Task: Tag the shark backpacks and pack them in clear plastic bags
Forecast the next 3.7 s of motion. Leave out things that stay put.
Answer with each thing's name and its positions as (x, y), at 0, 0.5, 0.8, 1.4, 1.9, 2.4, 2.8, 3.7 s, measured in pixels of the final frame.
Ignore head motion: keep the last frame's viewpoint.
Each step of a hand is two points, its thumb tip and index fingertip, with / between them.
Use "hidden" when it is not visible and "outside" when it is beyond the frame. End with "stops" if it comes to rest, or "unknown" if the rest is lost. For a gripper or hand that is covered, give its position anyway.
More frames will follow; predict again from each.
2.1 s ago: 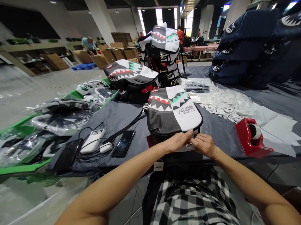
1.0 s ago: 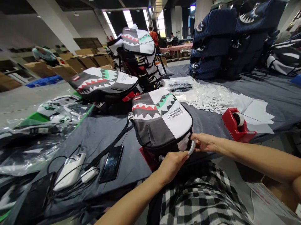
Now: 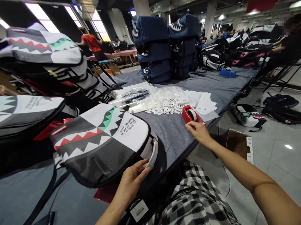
grey and white shark backpack: (106, 147) (103, 147) (100, 147) (110, 146) (109, 146) (111, 144) (113, 146) (114, 145)
left hand: (152, 166)/(151, 160) (155, 168)/(156, 162) (154, 168)/(153, 161) (159, 174)/(154, 165) (152, 167)/(153, 163) (150, 166)/(150, 155) (150, 176)/(156, 162) (134, 171)/(141, 178)
right hand: (184, 126)/(185, 128) (199, 120)/(201, 123) (199, 132)/(204, 137) (154, 166)/(158, 168) (147, 168)/(150, 166) (154, 171)/(155, 172) (157, 165)/(154, 160) (150, 162)/(153, 159)

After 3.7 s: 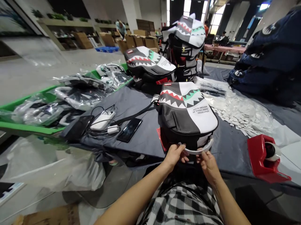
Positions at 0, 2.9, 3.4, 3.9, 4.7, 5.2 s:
grey and white shark backpack: (186, 116) (170, 122) (173, 118) (177, 115) stops
white tissue paper sheet: hidden hidden (291, 171) (295, 197) (207, 174) (210, 187)
left hand: (189, 144)/(187, 152) (186, 156)/(192, 146) unknown
right hand: (202, 149)/(201, 150) (270, 168)/(262, 168) (284, 171)/(286, 175) (277, 192)/(275, 197) (211, 170)/(212, 173) (210, 177)/(212, 181)

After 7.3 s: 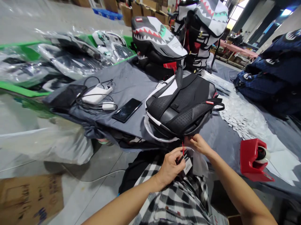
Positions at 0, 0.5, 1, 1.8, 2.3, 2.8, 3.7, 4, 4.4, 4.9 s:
white tissue paper sheet: (198, 161) (189, 158) (189, 157) (194, 164) (198, 164) (195, 166) (189, 177) (188, 169) (183, 162) (179, 161)
left hand: (183, 161)/(180, 164) (178, 157)/(176, 161) (173, 144)/(175, 144) (180, 148)/(181, 143) (179, 140)/(179, 141) unknown
right hand: (185, 138)/(191, 144) (180, 141)/(180, 143) (183, 142)/(182, 142) (186, 142)/(183, 141) (190, 136)/(193, 140) (184, 136)/(186, 142) (182, 146)/(177, 144) (186, 144)/(186, 140) (184, 139)/(184, 145) (179, 147)/(178, 143)

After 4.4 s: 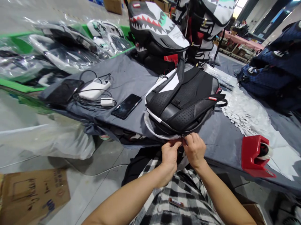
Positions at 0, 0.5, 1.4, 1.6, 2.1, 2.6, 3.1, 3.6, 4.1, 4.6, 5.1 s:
white tissue paper sheet: (184, 159) (181, 158) (189, 160) (190, 160) (192, 159) (190, 162) (190, 161) (187, 159) (187, 159) (189, 160) (190, 160)
left hand: (182, 141)/(181, 141) (184, 138)/(180, 138) (187, 140)/(185, 136) (189, 140)/(185, 136) (192, 144)/(185, 140) (193, 144)/(184, 142) (192, 144)/(186, 141) (191, 144)/(187, 140) (186, 141)/(184, 140) (186, 142)/(182, 139) (177, 160)/(186, 153)
right hand: (186, 136)/(185, 143) (181, 144)/(180, 140) (186, 136)/(187, 141) (195, 137)/(194, 141) (278, 170)/(270, 175) (279, 179)/(275, 185) (202, 151)/(202, 155) (190, 140)/(190, 143) (190, 141)/(188, 142) (185, 140)/(188, 153) (194, 142)/(194, 145)

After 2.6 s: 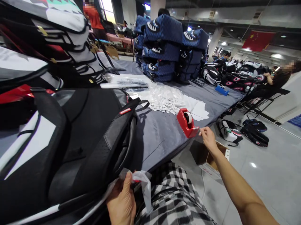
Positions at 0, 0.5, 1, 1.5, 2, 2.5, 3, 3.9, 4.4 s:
grey and white shark backpack: (68, 153) (68, 153) (68, 153) (68, 153) (68, 153) (68, 153) (68, 153) (76, 145) (84, 140)
white tissue paper sheet: (142, 186) (142, 186) (137, 187) (138, 187) (139, 187) (140, 186) (134, 175) (126, 189) (130, 175)
left hand: (130, 171)/(125, 173) (131, 170)/(127, 171) (128, 173)/(126, 170) (122, 174)/(125, 171) (123, 175)/(122, 172) (127, 205)/(132, 185) (120, 202)/(122, 187) outside outside/(48, 222)
right hand: (198, 127)/(201, 131) (137, 172)/(145, 170) (129, 166)/(131, 168) (131, 165)/(129, 169) (117, 179)/(135, 181) (129, 168)/(137, 165) (130, 188)/(111, 187) (133, 186)/(118, 184) (128, 187)/(109, 187)

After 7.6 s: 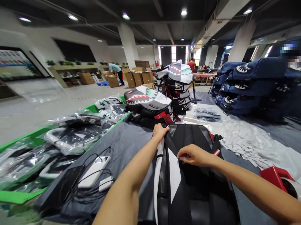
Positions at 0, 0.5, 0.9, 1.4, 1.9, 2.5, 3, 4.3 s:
grey and white shark backpack: (190, 178) (191, 160) (187, 154) (182, 150) (190, 163) (192, 169) (191, 165) (190, 169)
left hand: (168, 128)/(163, 126) (155, 129)/(157, 133) (151, 134)/(154, 136) (156, 114)/(154, 119) (175, 114)/(170, 122) (190, 130)/(190, 126) (206, 143)/(208, 144) (181, 146)/(182, 146)
right hand: (184, 158)/(179, 160) (156, 135)/(158, 139) (159, 139)/(164, 143) (157, 127)/(157, 124) unknown

